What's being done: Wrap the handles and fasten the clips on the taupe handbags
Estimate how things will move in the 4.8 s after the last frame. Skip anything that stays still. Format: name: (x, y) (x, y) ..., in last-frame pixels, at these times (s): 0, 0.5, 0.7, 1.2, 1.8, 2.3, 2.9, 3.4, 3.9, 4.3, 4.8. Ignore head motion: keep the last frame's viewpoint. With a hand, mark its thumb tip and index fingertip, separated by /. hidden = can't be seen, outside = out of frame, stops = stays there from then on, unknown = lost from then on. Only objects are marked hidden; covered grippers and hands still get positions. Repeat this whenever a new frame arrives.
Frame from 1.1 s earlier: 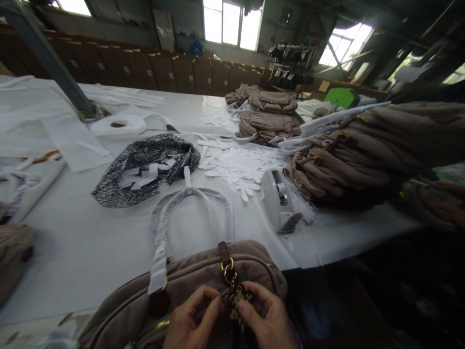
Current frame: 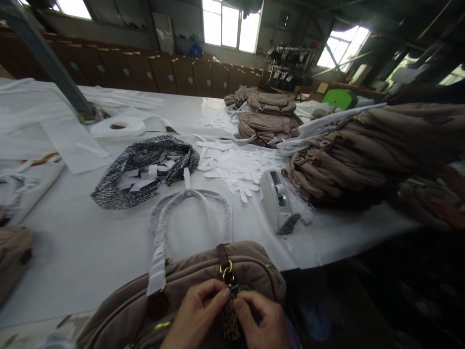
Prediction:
taupe handbag with white-wrapped handles: (187, 297) (187, 297) (186, 297) (187, 296) (187, 298) (187, 295) (188, 293) (190, 290) stops
left hand: (232, 289)/(231, 303) (226, 288)/(227, 281) (226, 296)/(232, 288) (227, 286)/(227, 299) (228, 282)/(226, 300) (227, 286)/(233, 293) (224, 283)/(235, 286) (228, 277)/(234, 277) (216, 271)/(222, 274) (234, 266)/(237, 277) unknown
right hand: (235, 305)/(231, 305) (241, 286)/(238, 296) (241, 294)/(236, 306) (238, 292)/(230, 291) (239, 285)/(233, 282) (241, 289)/(232, 284) (244, 290)/(234, 286) (238, 268)/(234, 273) (248, 270)/(243, 276) (246, 251)/(242, 254) (243, 258)/(238, 252)

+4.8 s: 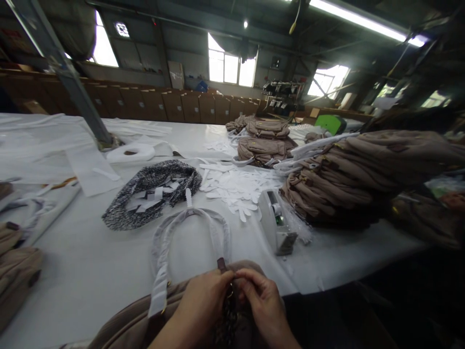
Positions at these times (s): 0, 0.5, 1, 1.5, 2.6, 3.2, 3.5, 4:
taupe handbag with white-wrapped handles: (190, 311) (191, 315) (190, 317) (190, 317) (189, 321) (193, 318) (192, 317) (190, 321)
right hand: (241, 278)/(236, 273) (246, 278)/(236, 283) (247, 295)/(238, 302) (236, 289)/(228, 292) (234, 274)/(229, 277) (243, 278)/(234, 284) (245, 278)/(236, 285) (237, 275)/(228, 285)

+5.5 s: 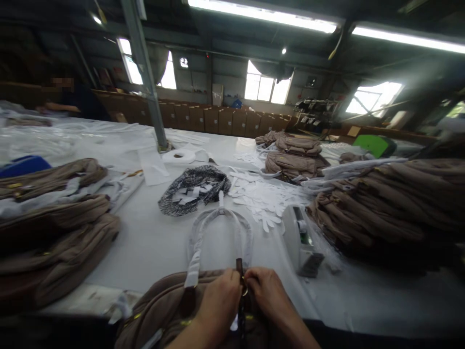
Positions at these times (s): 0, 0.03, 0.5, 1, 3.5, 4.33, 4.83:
taupe handbag with white-wrapped handles: (207, 312) (206, 314) (204, 321) (210, 318) (218, 288) (218, 290) (216, 281)
left hand: (237, 285)/(242, 287) (236, 286)/(242, 288) (243, 291)/(244, 288) (230, 291)/(234, 299) (243, 260)/(242, 265) (247, 272)/(245, 277) (244, 267)/(239, 276)
right hand: (254, 279)/(247, 288) (254, 279)/(248, 288) (251, 279)/(248, 287) (243, 282)/(238, 288) unknown

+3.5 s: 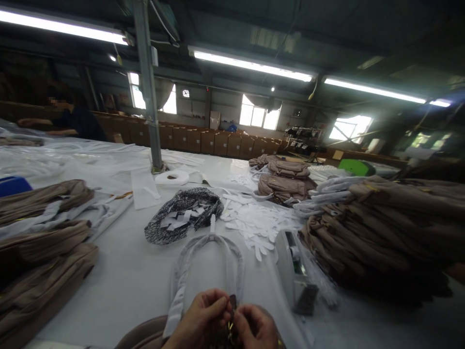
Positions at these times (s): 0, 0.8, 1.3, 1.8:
left hand: (230, 298)/(228, 305) (234, 313)/(232, 320) (231, 307)/(226, 319) (233, 299)/(233, 316)

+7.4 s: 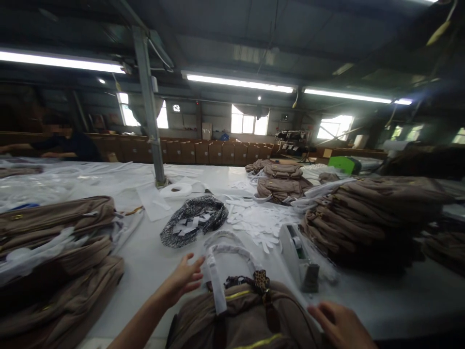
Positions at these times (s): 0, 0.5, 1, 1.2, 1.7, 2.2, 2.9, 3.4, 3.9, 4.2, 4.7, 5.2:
taupe handbag with white-wrapped handles: (243, 318) (242, 294) (242, 297) (245, 296) (250, 323) (255, 314) (241, 254) (230, 236) (230, 246) (241, 263) (241, 289) (247, 286)
small white wrapping strip: hidden hidden hidden hidden hidden hidden hidden (248, 225) (249, 239) (243, 235) (241, 247) (239, 218)
left hand: (204, 252)/(196, 255) (229, 248)/(232, 239) unknown

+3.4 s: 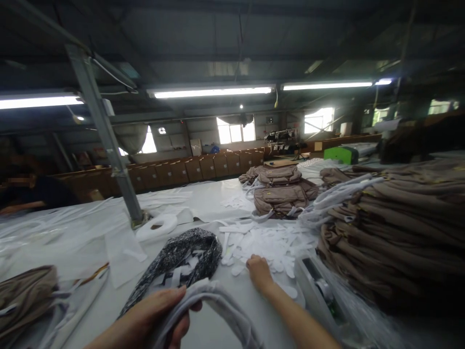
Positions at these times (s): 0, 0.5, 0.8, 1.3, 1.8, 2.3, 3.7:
taupe handbag with white-wrapped handles: (211, 341) outside outside hidden hidden hidden hidden
small white wrapping strip: (249, 266) (247, 348) outside outside outside outside (222, 286)
left hand: (186, 285)/(188, 312) (204, 276)/(198, 300) outside outside outside outside (226, 254)/(221, 268)
right hand: (244, 265)/(246, 267) (239, 343)/outside outside unknown

